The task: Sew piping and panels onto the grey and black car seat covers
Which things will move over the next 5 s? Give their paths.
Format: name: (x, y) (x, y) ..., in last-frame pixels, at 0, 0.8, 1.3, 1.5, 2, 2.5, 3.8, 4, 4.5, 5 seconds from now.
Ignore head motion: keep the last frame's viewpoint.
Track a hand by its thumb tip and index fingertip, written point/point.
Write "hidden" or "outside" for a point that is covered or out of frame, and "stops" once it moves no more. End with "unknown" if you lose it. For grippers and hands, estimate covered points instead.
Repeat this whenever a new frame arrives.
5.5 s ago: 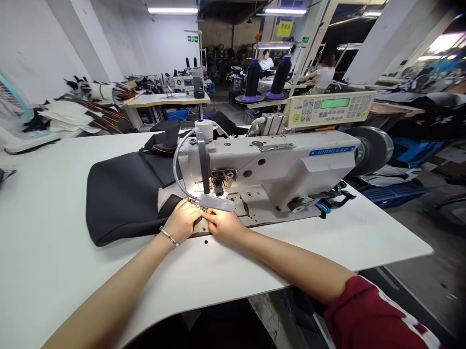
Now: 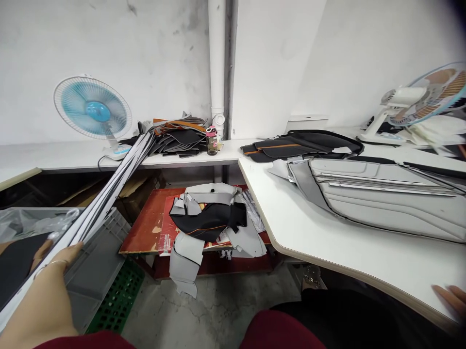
grey padded seat cover with black edges: (386, 197) (386, 197) (386, 197) (399, 179) (391, 184) (464, 227) outside outside outside outside
long white piping strip with black edge: hidden (362, 203) outside (448, 266) outside outside outside outside outside outside

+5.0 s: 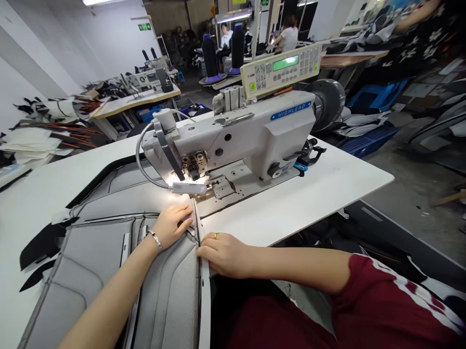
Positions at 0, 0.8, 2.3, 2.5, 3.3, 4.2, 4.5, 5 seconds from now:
grey padded seat cover with black edges: (124, 254) (135, 247) (131, 258) (132, 263) (131, 265) (136, 229) (132, 239) (135, 234)
long white piping strip with black edge: (205, 286) (207, 289) (211, 297) (217, 299) (221, 292) (212, 263) (212, 273) (213, 285)
left hand: (191, 221)/(193, 213) (196, 238)/(196, 234) (193, 214)/(194, 206) (194, 214)/(195, 206) (196, 217)/(196, 216) (194, 205)/(193, 209) (192, 211)/(192, 212) (194, 213)/(189, 215)
right hand: (207, 258)/(203, 259) (206, 272)/(208, 273) (205, 266)/(210, 274) (209, 263)/(214, 272) (210, 260)/(216, 268) (203, 238)/(208, 242) (207, 251)/(211, 250) (208, 269)/(214, 269)

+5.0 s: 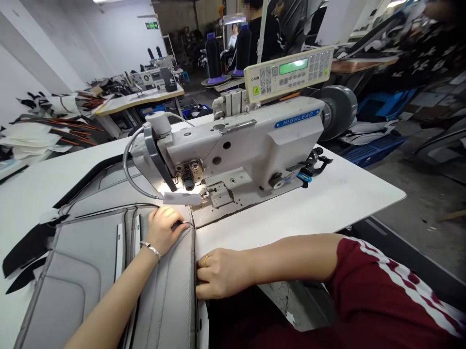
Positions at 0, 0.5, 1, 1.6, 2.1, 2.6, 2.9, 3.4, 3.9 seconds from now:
grey padded seat cover with black edges: (118, 247) (117, 225) (117, 250) (117, 233) (110, 243) (116, 241) (116, 230) (114, 241) (119, 231)
long white piping strip with black edge: (202, 305) (196, 253) (202, 310) (195, 268) (199, 311) (201, 305) (192, 282) (192, 315) (199, 292)
left hand: (188, 221)/(182, 223) (185, 216)/(185, 220) (187, 228)/(192, 221) (184, 214)/(189, 208) (183, 221)/(188, 214) (187, 232)/(192, 223) (184, 222)/(190, 216) (188, 234)/(192, 226) (188, 231)/(192, 223)
right hand: (199, 286)/(205, 287) (197, 275)/(204, 272) (199, 277)/(208, 279) (199, 268)/(208, 271) (199, 281)/(204, 281) (200, 281)/(209, 282) (200, 281)/(199, 279) (196, 282)/(207, 282) (196, 274)/(205, 275)

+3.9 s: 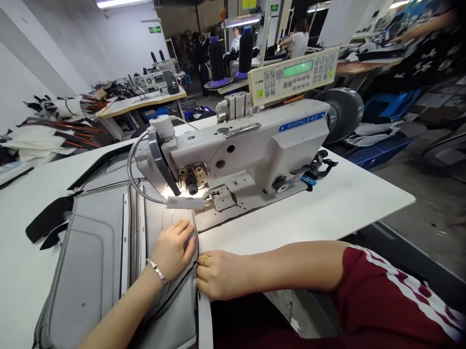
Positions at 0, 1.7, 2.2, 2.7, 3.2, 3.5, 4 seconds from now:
grey padded seat cover with black edges: (122, 238) (114, 237) (112, 243) (117, 245) (121, 243) (124, 231) (125, 222)
long white piping strip with black edge: (204, 305) hidden outside outside (206, 346) (205, 305) (201, 282)
left hand: (191, 238)/(195, 229) (148, 275)/(165, 277) (168, 268)/(178, 259) (177, 273)/(185, 259) (177, 259)/(191, 247) (178, 245)/(190, 234) (180, 227)/(186, 229)
right hand: (199, 282)/(208, 284) (181, 345)/(168, 317) (158, 331)/(174, 297) (186, 324)/(183, 321) (199, 297)/(209, 300) (202, 278)/(210, 284) (202, 261)/(206, 269)

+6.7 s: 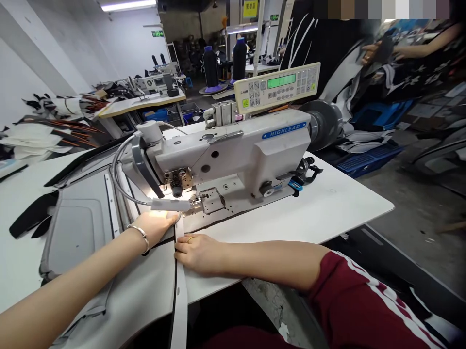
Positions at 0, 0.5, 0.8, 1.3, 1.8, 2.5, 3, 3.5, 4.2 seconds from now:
grey padded seat cover with black edges: (102, 213) (85, 228) (150, 191) (121, 197) (68, 247) (121, 193) (101, 219) (70, 260) (82, 261)
long white piping strip with black edge: (181, 286) (179, 286) (179, 294) (180, 305) (180, 315) hidden hidden outside (179, 340)
left hand: (158, 228)/(176, 216) (169, 224)/(177, 221) (172, 219)/(179, 221) (171, 226)/(181, 222) (173, 230)/(177, 229) (174, 217)/(180, 219) unknown

